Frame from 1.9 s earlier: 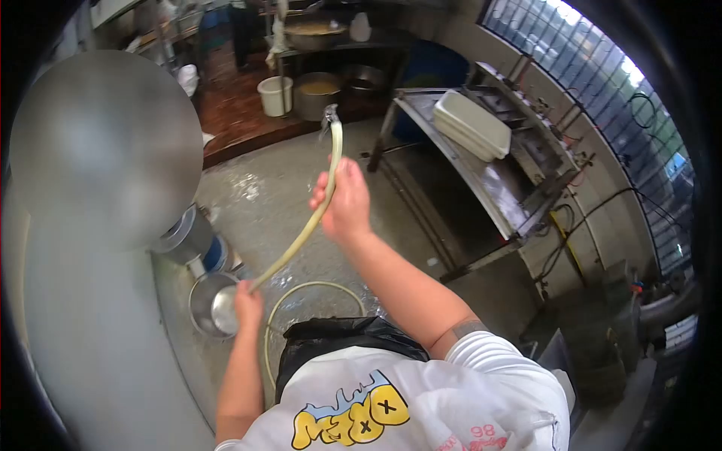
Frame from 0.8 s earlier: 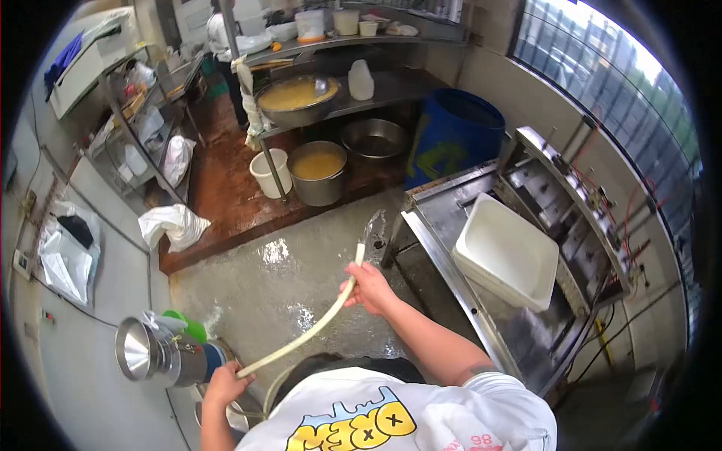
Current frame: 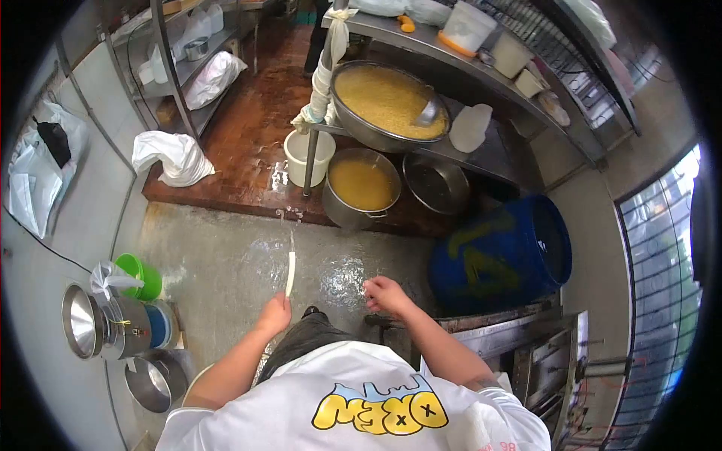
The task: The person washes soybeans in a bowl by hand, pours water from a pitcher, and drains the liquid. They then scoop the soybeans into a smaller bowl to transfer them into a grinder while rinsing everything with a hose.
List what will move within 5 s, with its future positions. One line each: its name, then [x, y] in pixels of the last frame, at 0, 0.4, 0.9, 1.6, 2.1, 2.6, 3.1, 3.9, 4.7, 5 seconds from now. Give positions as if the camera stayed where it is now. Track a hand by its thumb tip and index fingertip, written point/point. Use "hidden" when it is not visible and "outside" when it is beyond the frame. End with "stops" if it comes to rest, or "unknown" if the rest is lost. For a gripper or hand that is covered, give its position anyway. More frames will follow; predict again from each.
pale yellow water hose: [290, 282] [306, 240] [332, 196] [324, 208] [283, 249] [256, 294] [266, 327] [270, 310] [271, 309] [272, 302]
small steel scooping bowl: [426, 114] [426, 114] [426, 114] [426, 114] [430, 105] [426, 113] [421, 96] [416, 109] [400, 115] [398, 108]
left hand: [287, 295]/[285, 295] [302, 247]/[298, 252] [333, 203]/[327, 212] [327, 217]/[322, 219] [290, 256]/[285, 263] [271, 290]/[269, 300] [288, 328]/[288, 335] [289, 306]/[287, 318] [289, 303]/[286, 316] [293, 303]/[292, 316]
right hand: [363, 283]/[363, 286] [369, 239]/[370, 246] [370, 173]/[372, 179] [314, 179]/[315, 185] [418, 91]/[431, 86] [425, 107]/[436, 97] [440, 92]/[439, 71] [432, 108]/[439, 98] [423, 114]/[419, 114] [420, 108]/[414, 107]

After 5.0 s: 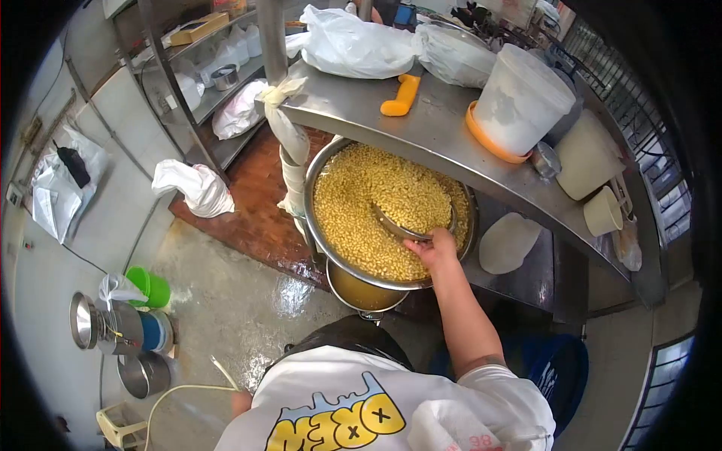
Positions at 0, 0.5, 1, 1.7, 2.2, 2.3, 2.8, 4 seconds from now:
pale yellow water hose: [228, 378] [242, 401] [222, 420] [189, 450] outside outside [133, 417] [139, 402]
small steel scooping bowl: [413, 205] [413, 203] [425, 206] [248, 258] [103, 284] [90, 289] [75, 309] [105, 304]
left hand: [246, 386]/[243, 393] [256, 403]/[255, 410] [240, 427]/[237, 431] outside outside outside [131, 424]/[146, 434] [134, 404]/[145, 414]
right hand: [428, 226]/[424, 219] [426, 229]/[417, 225] [432, 246]/[429, 233] [228, 335]/[234, 297] [95, 301]/[97, 291] [83, 298]/[86, 290] [70, 304]/[66, 290] [97, 316]/[100, 309]

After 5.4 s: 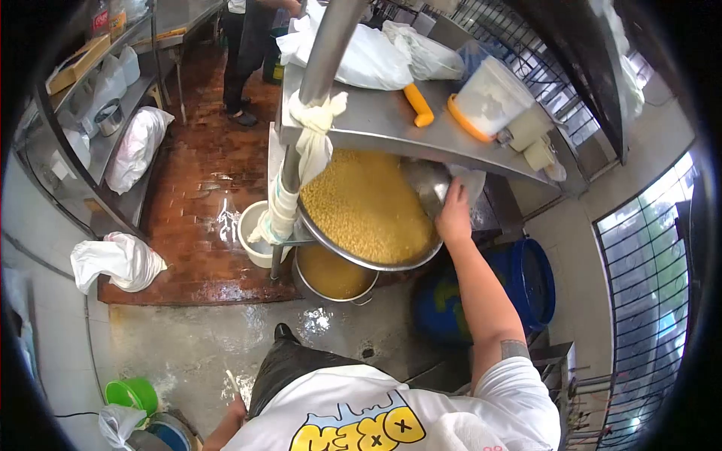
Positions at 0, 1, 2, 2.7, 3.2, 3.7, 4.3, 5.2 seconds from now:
pale yellow water hose: [235, 387] [239, 381] outside outside outside hidden hidden hidden
small steel scooping bowl: [426, 189] [384, 203] [394, 214] [226, 444] hidden hidden hidden hidden
left hand: [236, 386]/[239, 398] [247, 381]/[248, 390] outside outside unknown
right hand: [447, 208]/[461, 179] [402, 217]/[396, 215] [422, 249]/[409, 233] outside/[268, 434] outside/[103, 446] unknown

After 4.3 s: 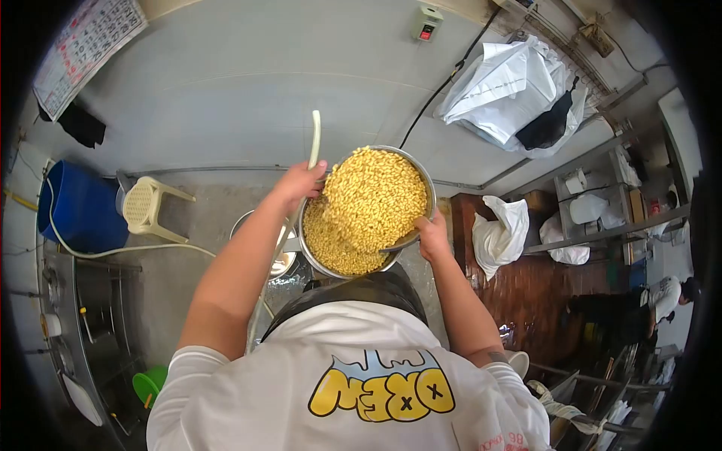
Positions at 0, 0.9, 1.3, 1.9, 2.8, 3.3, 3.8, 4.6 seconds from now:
pale yellow water hose: [314, 156] [330, 163] [338, 171] [332, 158] [342, 174] [332, 179] [337, 199] [399, 227]
small steel scooping bowl: [380, 198] [390, 199] [409, 199] [398, 191] [414, 198] [429, 214] [428, 239] [515, 429]
left hand: [325, 160]/[324, 167] [344, 165]/[342, 174] [349, 180]/[346, 189] [347, 159]/[347, 170] [353, 183]/[352, 192] [344, 192]/[343, 200] [347, 209]/[336, 225] [395, 235]/[380, 250]
right hand: [416, 219]/[415, 200] [428, 219]/[437, 191] [432, 228]/[440, 210] [432, 223]/[445, 196] [425, 231]/[436, 216] [428, 247]/[428, 236] [432, 280]/[429, 268] [494, 442]/[496, 437]

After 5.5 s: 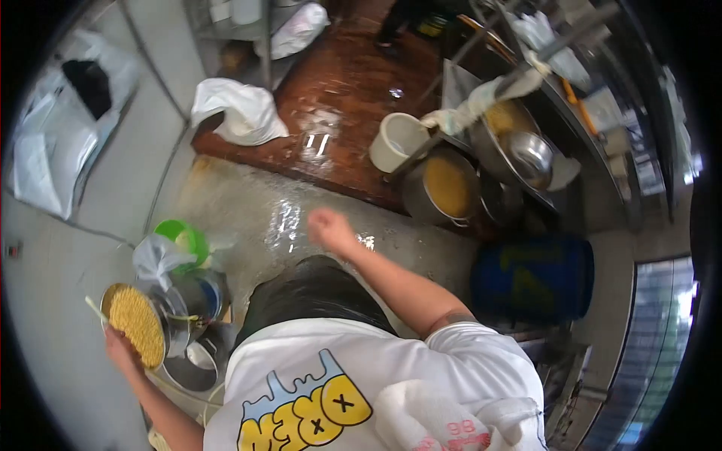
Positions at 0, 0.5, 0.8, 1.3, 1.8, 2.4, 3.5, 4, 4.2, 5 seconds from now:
pale yellow water hose: [100, 315] [99, 309] [111, 286] [172, 307] [167, 258] [196, 274] [185, 255] [183, 244] [184, 247] [135, 327]
left hand: [106, 321]/[121, 328] [100, 318]/[118, 327] [109, 297]/[129, 306] [171, 311]/[189, 322] [163, 261]/[180, 273] [212, 328]/[221, 341] [172, 302]/[192, 316] [180, 295]/[202, 309] [182, 297]/[202, 311] [169, 388]/[189, 394]
right hand: [311, 218]/[311, 219] [233, 241]/[237, 235] [182, 254]/[185, 248] [230, 211]/[233, 208] [162, 250]/[169, 253] [157, 224]/[155, 222] [177, 199]/[181, 203] [166, 191]/[168, 194] [167, 191]/[170, 194] [83, 253]/[86, 251]

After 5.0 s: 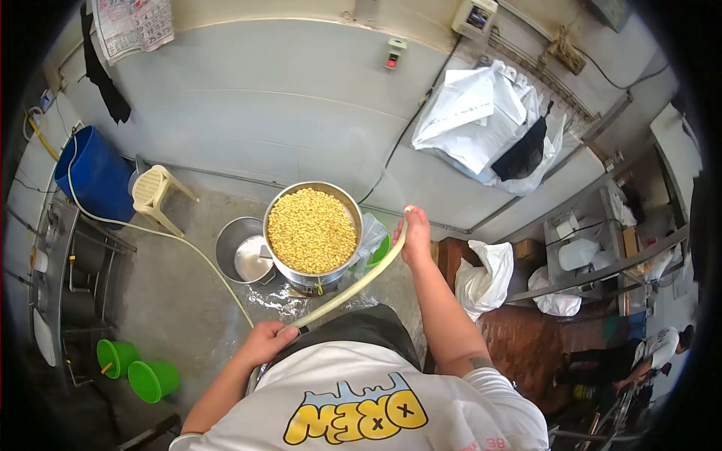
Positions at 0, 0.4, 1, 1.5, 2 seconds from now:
pale yellow water hose: [353, 289] [326, 284] [299, 216] [258, 216] [267, 210]
left hand: [296, 327]/[287, 341] [269, 318]/[261, 331] [294, 234]/[287, 222] [261, 226]/[255, 236] [269, 224]/[265, 225]
right hand: [408, 208]/[406, 207] [381, 207]/[382, 207] [315, 162]/[322, 157] [482, 22]/[494, 6] [484, 17]/[488, 0]

